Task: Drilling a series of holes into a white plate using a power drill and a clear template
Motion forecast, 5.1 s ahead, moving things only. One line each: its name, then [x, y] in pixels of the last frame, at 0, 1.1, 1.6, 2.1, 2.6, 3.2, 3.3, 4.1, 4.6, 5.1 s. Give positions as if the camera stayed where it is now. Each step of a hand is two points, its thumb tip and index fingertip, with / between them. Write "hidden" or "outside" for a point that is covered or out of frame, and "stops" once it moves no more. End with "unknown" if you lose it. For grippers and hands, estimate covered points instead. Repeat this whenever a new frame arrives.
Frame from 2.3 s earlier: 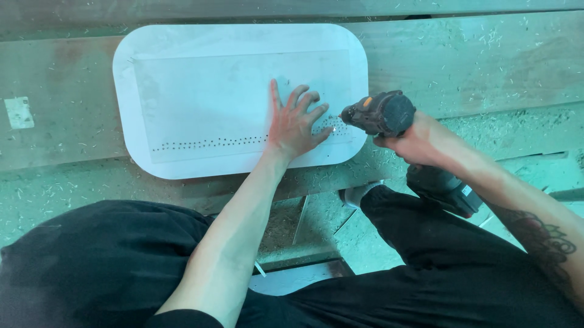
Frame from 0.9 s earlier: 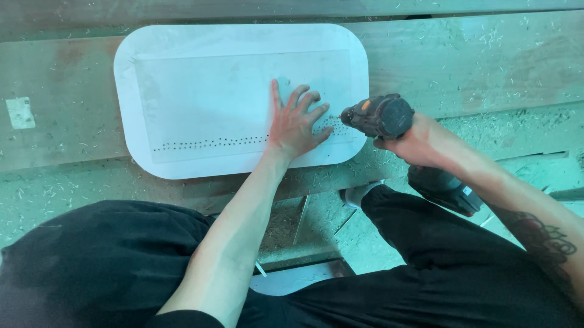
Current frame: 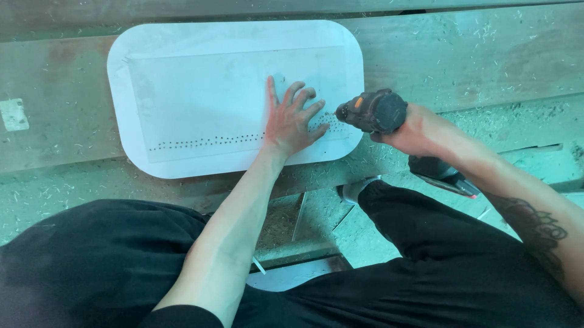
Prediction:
black cordless power drill: [386, 119] [388, 123] [382, 118] [383, 113] [381, 115] [380, 114] [382, 114] outside [556, 193] outside
left hand: [327, 122]/[323, 102] [329, 123]/[325, 102] [328, 121]/[324, 102] [329, 123]/[324, 101] [328, 124]/[323, 102] [328, 124]/[323, 100] [328, 122]/[322, 101] [364, 144]/[340, 149] [343, 125]/[330, 129] [270, 53]/[259, 24]
right hand: [378, 140]/[377, 128] [374, 144]/[367, 124] [366, 136]/[360, 117] [366, 133]/[360, 113] [359, 130]/[353, 109] [358, 131]/[352, 110] [363, 132]/[356, 111] [553, 106]/[563, 61] [522, 185]/[529, 170] outside

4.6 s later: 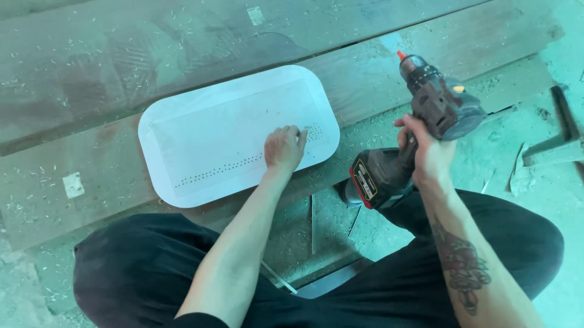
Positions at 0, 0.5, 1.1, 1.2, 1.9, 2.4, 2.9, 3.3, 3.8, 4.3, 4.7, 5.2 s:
black cordless power drill: [432, 118] [495, 106] [386, 98] [377, 102] [360, 111] [365, 117] [363, 119] [361, 118] [360, 120] [360, 125] [358, 121] [357, 119]
left hand: [304, 132]/[297, 138] [230, 90]/[221, 77] [305, 145]/[300, 117] [304, 148]/[298, 121] [305, 147]/[300, 122] [305, 146]/[301, 122] [307, 150]/[306, 127] [307, 152]/[306, 128] unknown
right hand: [408, 121]/[412, 111] [459, 92]/[458, 119] [359, 114]/[376, 125] [360, 118]/[378, 130] [347, 128]/[355, 128] [346, 133]/[361, 134] [351, 134]/[357, 133] [348, 131]/[355, 133] [346, 133]/[359, 138] [346, 144]/[357, 140] [340, 138]/[352, 133] [338, 138]/[349, 129]

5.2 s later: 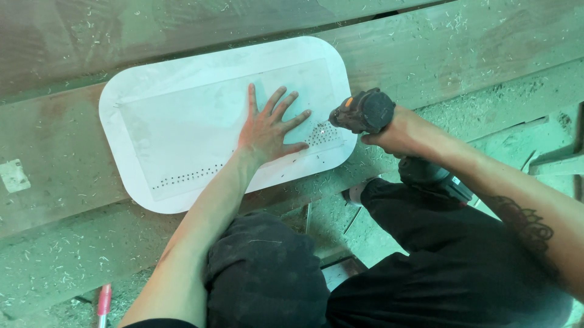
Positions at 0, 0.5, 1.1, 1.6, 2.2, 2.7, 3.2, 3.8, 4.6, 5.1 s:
black cordless power drill: [376, 118] [377, 118] [374, 119] [377, 118] [381, 116] [379, 120] [380, 118] [392, 114] [381, 123] [378, 123]
right hand: [349, 141]/[362, 127] [352, 144]/[365, 123] [356, 135]/[371, 143] [360, 135]/[369, 133] [367, 135]/[376, 135] [346, 142]/[360, 138] [354, 132]/[369, 133] [373, 128]/[390, 139] [366, 144]/[375, 146] [360, 142]/[365, 139]

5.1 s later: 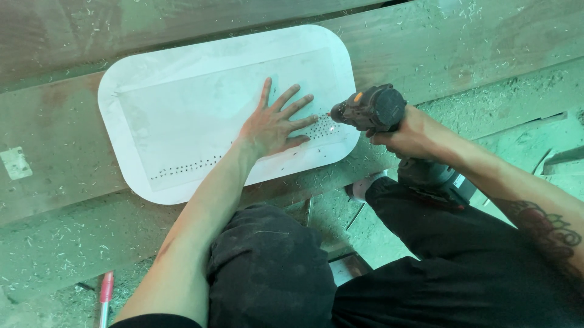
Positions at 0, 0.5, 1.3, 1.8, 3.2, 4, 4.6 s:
black cordless power drill: [384, 117] [383, 116] [374, 118] [371, 111] [370, 115] [375, 114] [378, 116]
right hand: [365, 136]/[371, 133] [362, 139]/[373, 132] [341, 139]/[356, 122] [338, 136]/[354, 116] [345, 139]/[361, 131] [351, 139]/[363, 126] [350, 129]/[366, 133]

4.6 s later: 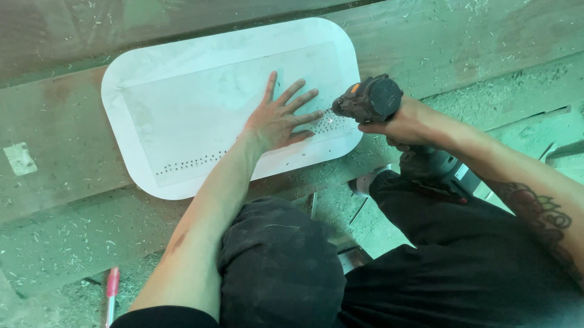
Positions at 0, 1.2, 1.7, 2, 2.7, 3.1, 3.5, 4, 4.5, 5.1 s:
black cordless power drill: [381, 108] [405, 104] [512, 66] [472, 93] [473, 107] [468, 107] [470, 105] [470, 105] [471, 111] [427, 80]
left hand: [310, 134]/[322, 113] [308, 135]/[317, 115] [325, 139]/[339, 113] [322, 132]/[332, 115] [313, 121]/[325, 116] [312, 124]/[320, 99] [299, 85]/[278, 51] [288, 108]/[298, 88] [311, 107]/[301, 77] [317, 114]/[317, 77]
right hand: [353, 121]/[370, 125] [378, 120]/[393, 126] [478, 63]/[496, 29] [448, 89]/[454, 76] [447, 98]/[454, 81] [433, 103]/[454, 80] [435, 103]/[450, 81] [437, 102]/[447, 82] [451, 90]/[456, 70] [399, 94]/[414, 110]

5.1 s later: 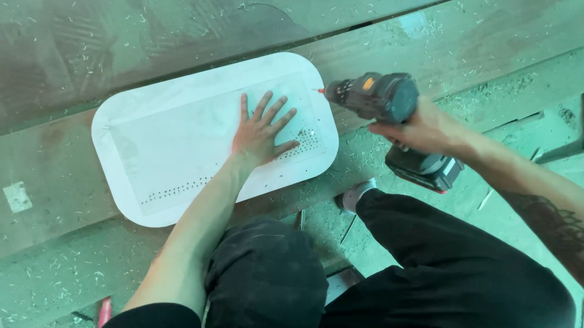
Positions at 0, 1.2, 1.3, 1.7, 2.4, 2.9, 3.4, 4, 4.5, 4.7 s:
black cordless power drill: [391, 108] [373, 120] [374, 124] [368, 127] [363, 128] [359, 127] stops
right hand: [367, 123]/[383, 138] [357, 136]/[369, 142] [356, 137]/[367, 141] [351, 142]/[362, 144] [346, 150]/[351, 132] [340, 149]/[351, 135] [335, 146]/[349, 134] [330, 142]/[345, 132] stops

